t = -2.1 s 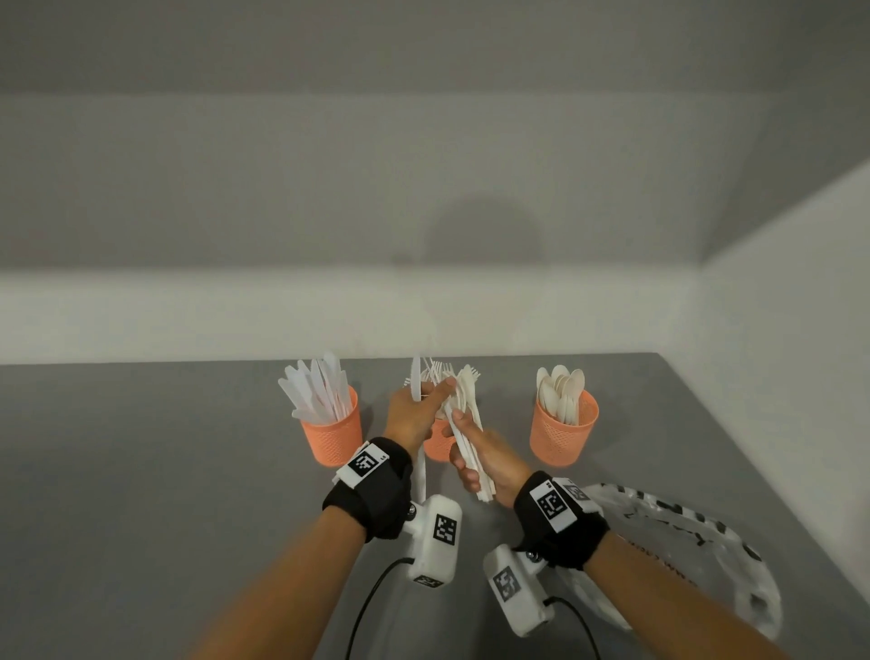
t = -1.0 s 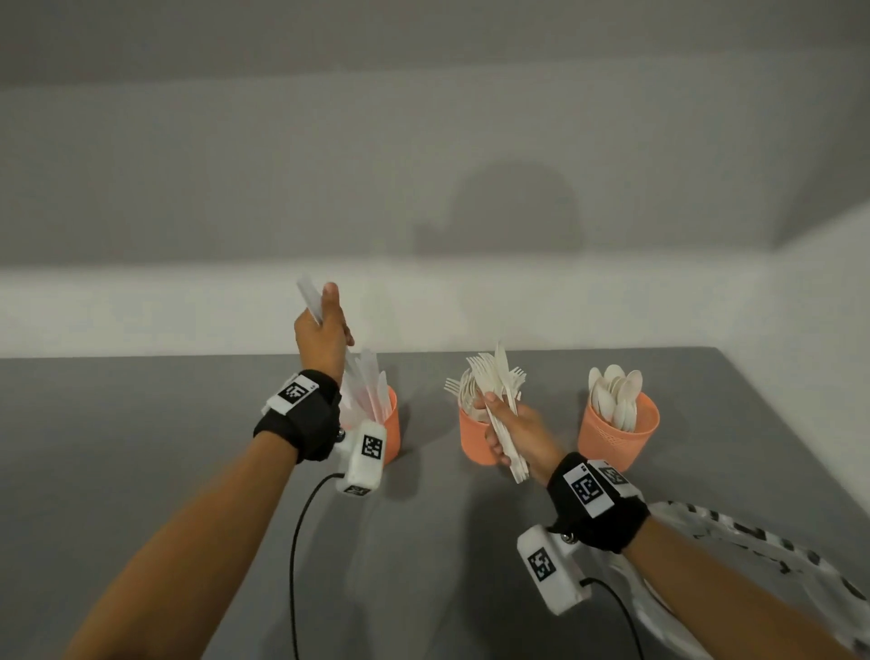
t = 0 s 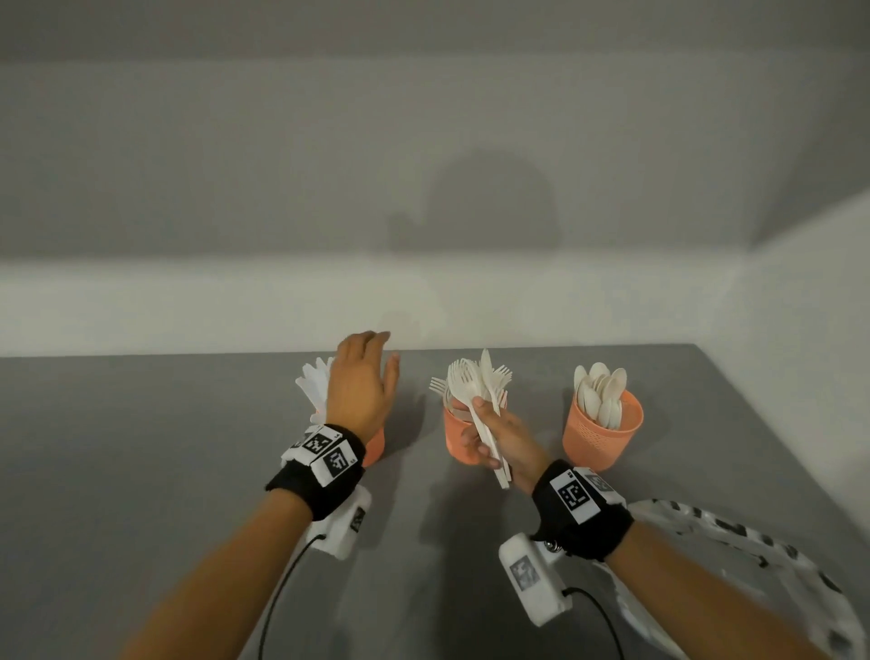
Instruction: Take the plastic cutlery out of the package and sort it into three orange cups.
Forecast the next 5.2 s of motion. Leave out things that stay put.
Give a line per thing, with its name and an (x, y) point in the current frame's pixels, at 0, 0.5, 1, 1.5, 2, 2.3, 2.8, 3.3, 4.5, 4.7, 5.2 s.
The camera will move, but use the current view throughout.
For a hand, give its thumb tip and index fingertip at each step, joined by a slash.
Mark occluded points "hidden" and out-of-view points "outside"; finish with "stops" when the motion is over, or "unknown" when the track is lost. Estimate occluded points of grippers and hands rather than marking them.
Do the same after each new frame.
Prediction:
clear printed plastic bag: (734, 572) (734, 572) (734, 572) (734, 572) (734, 572) (734, 572) (734, 572) (734, 572) (734, 572) (734, 572) (738, 623)
bunch of white plastic cutlery: (485, 415) (505, 426) (547, 434) (548, 419) (559, 427) (574, 422) (665, 344) (630, 383) hidden hidden hidden
few white plastic forks: hidden hidden (466, 421) (505, 428) (514, 416) (537, 395) (465, 325) (474, 357) hidden hidden hidden
left hand: (395, 353)/(387, 342) (487, 391)/(492, 402) (452, 375)/(480, 386) (532, 410)/(536, 428) (555, 383)/(530, 418) (563, 395)/(560, 409) (481, 295)/(488, 336) (483, 338)/(487, 350) (510, 379)/(479, 348) (536, 369)/(513, 332) (652, 542)/(651, 535)
right hand: (474, 394)/(453, 404) (494, 406)/(478, 429) (527, 418)/(505, 427) (537, 422)/(526, 456) (551, 430)/(531, 444) (550, 422)/(565, 434) (643, 357)/(652, 331) (620, 390)/(628, 373) (582, 388)/(590, 365) (609, 381)/(606, 381) (682, 586)/(689, 573)

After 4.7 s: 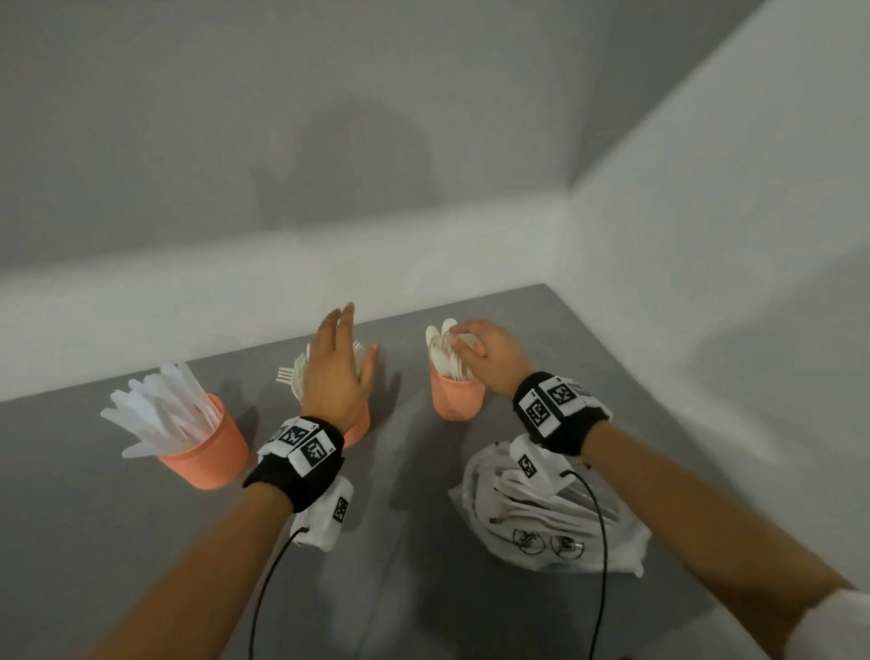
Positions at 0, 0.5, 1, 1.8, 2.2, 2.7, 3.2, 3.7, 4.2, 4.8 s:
clear printed plastic bag: (551, 514) (561, 531) (555, 544) (554, 548) (555, 548) (559, 554) (542, 592) stops
bunch of white plastic cutlery: hidden hidden (511, 497) (522, 486) (526, 483) (538, 457) (499, 381) (343, 381) (343, 363) (305, 386)
left hand: (373, 341)/(348, 307) (503, 476)/(505, 469) (477, 505)/(500, 467) (476, 478)/(477, 446) (475, 477)/(487, 459) (481, 478)/(487, 464) (418, 427)/(443, 439) (335, 431)/(366, 428) (296, 378)/(358, 402) (321, 357)/(334, 369)
right hand: (448, 338)/(452, 337) (531, 506)/(540, 491) (515, 520)/(517, 477) (520, 512)/(527, 484) (515, 516)/(521, 489) (536, 488)/(537, 480) (468, 359)/(482, 377) (315, 377)/(324, 377) (304, 371)/(310, 365) (275, 424)/(278, 420)

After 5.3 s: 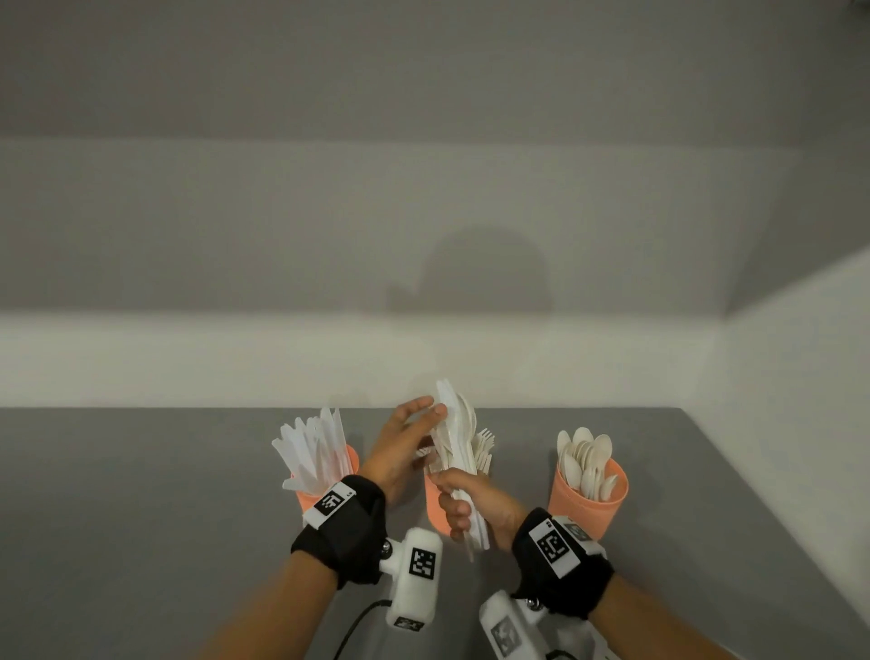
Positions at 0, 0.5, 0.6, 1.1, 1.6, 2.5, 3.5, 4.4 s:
bunch of white plastic cutlery: (459, 456) (457, 460) (459, 461) (464, 445) (470, 442) (465, 446) (459, 444) (465, 450)
few white plastic knives: hidden hidden hidden (439, 443) (442, 438) (439, 433) (407, 441) hidden
left hand: (443, 407)/(442, 404) (440, 399)/(437, 398) (440, 396)/(438, 397) (419, 394)/(415, 403) (430, 410)/(436, 421) (461, 425)/(466, 431) (395, 413)/(415, 419) (344, 406)/(347, 395)
right hand: (428, 478)/(442, 487) (443, 441)/(441, 482) (453, 436)/(444, 479) (450, 435)/(440, 471) (450, 426)/(434, 446) (435, 472)/(436, 460) (443, 439)/(435, 465) (446, 438)/(460, 472)

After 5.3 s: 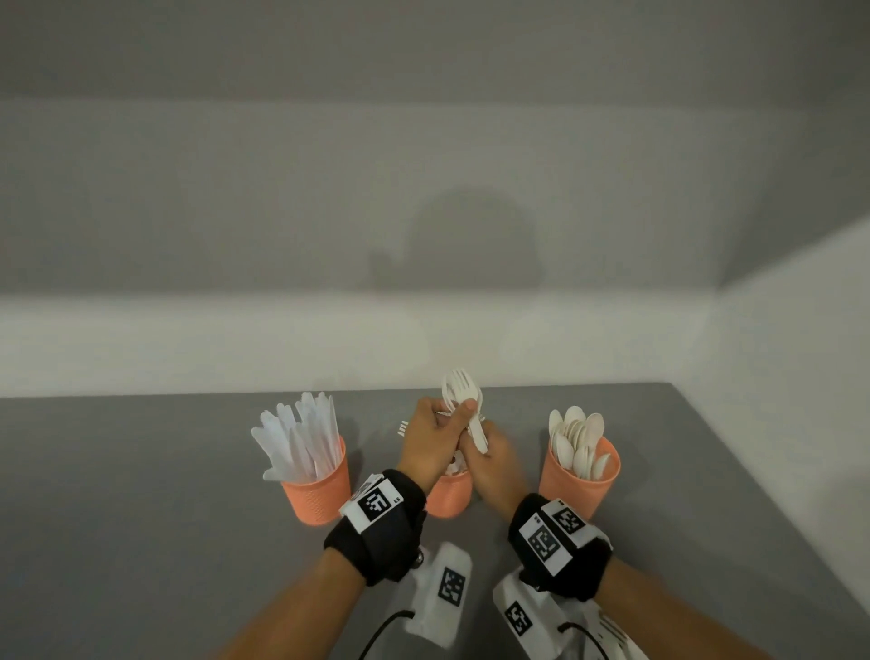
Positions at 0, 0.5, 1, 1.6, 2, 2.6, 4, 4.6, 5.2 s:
bunch of white plastic cutlery: (469, 419) (481, 429) (492, 413) (481, 417) (485, 442) (475, 452) (653, 404) (612, 422) hidden
few white plastic forks: hidden (455, 422) (431, 428) (449, 430) (419, 427) (451, 428) (434, 380) (434, 409) hidden
left hand: (467, 397)/(454, 408) (450, 396)/(454, 412) (439, 369)/(445, 397) (462, 397)/(475, 411) (406, 386)/(416, 392) (460, 408)/(454, 399) (446, 346)/(459, 393) (449, 388)/(446, 420) (475, 403)/(467, 383)
right hand: (458, 426)/(456, 435) (464, 411)/(456, 423) (479, 418)/(487, 428) (465, 424)/(469, 431) (490, 419)/(476, 450) (468, 424)/(455, 451) (639, 391)/(650, 402) (594, 422)/(606, 413) (599, 416)/(579, 412)

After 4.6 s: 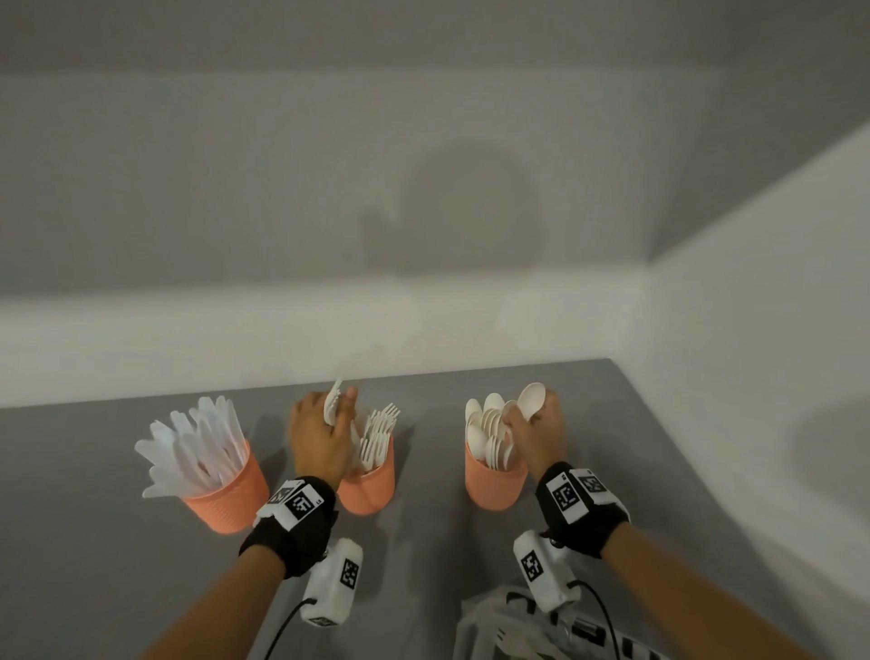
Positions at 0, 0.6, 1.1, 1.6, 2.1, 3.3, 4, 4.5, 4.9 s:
clear printed plastic bag: (551, 633) (551, 633) (551, 633) (551, 633) (551, 633) (563, 642) outside outside outside
bunch of white plastic cutlery: hidden hidden hidden hidden hidden (530, 647) outside outside outside
left hand: (344, 387)/(352, 418) (376, 399)/(371, 378) (379, 428)/(366, 399) (394, 419)/(354, 388) (433, 476)/(437, 455) outside/(497, 620) outside/(490, 651) outside/(481, 607) outside/(474, 618)
right hand: (510, 409)/(522, 399) (507, 405)/(494, 400) (467, 424)/(476, 390) (464, 421)/(476, 382) (499, 489)/(500, 489) outside/(531, 609) outside outside outside/(541, 646)

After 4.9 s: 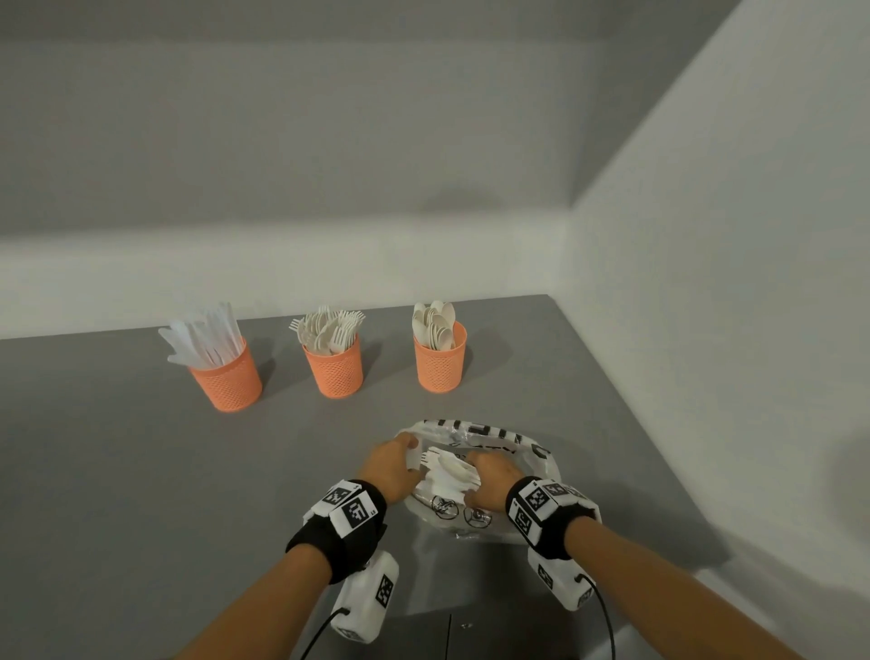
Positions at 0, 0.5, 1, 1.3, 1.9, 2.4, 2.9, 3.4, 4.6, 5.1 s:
clear printed plastic bag: (478, 483) (480, 485) (477, 470) (487, 439) stops
bunch of white plastic cutlery: (451, 474) (455, 471) (492, 403) (488, 363) (365, 333) (291, 337) (284, 343) (313, 331) (343, 327) (334, 331)
few white plastic knives: hidden hidden hidden hidden hidden hidden hidden hidden (316, 335) (257, 343)
left hand: (416, 467)/(413, 438) (421, 467)/(418, 439) (436, 451)/(431, 417) (424, 402)/(432, 407) (328, 362)/(373, 365) (316, 342)/(314, 331) (307, 314)/(308, 339) (297, 286)/(300, 290) (309, 311)/(314, 319) (247, 308)/(258, 306)
right hand: (465, 494)/(464, 464) (464, 496)/(463, 469) (461, 399)/(466, 402) (457, 337)/(467, 354) (337, 329)/(342, 338) (291, 360)/(302, 342) (256, 362)/(255, 360) (295, 326)/(291, 340) (334, 328)/(318, 334) (327, 334)/(317, 347)

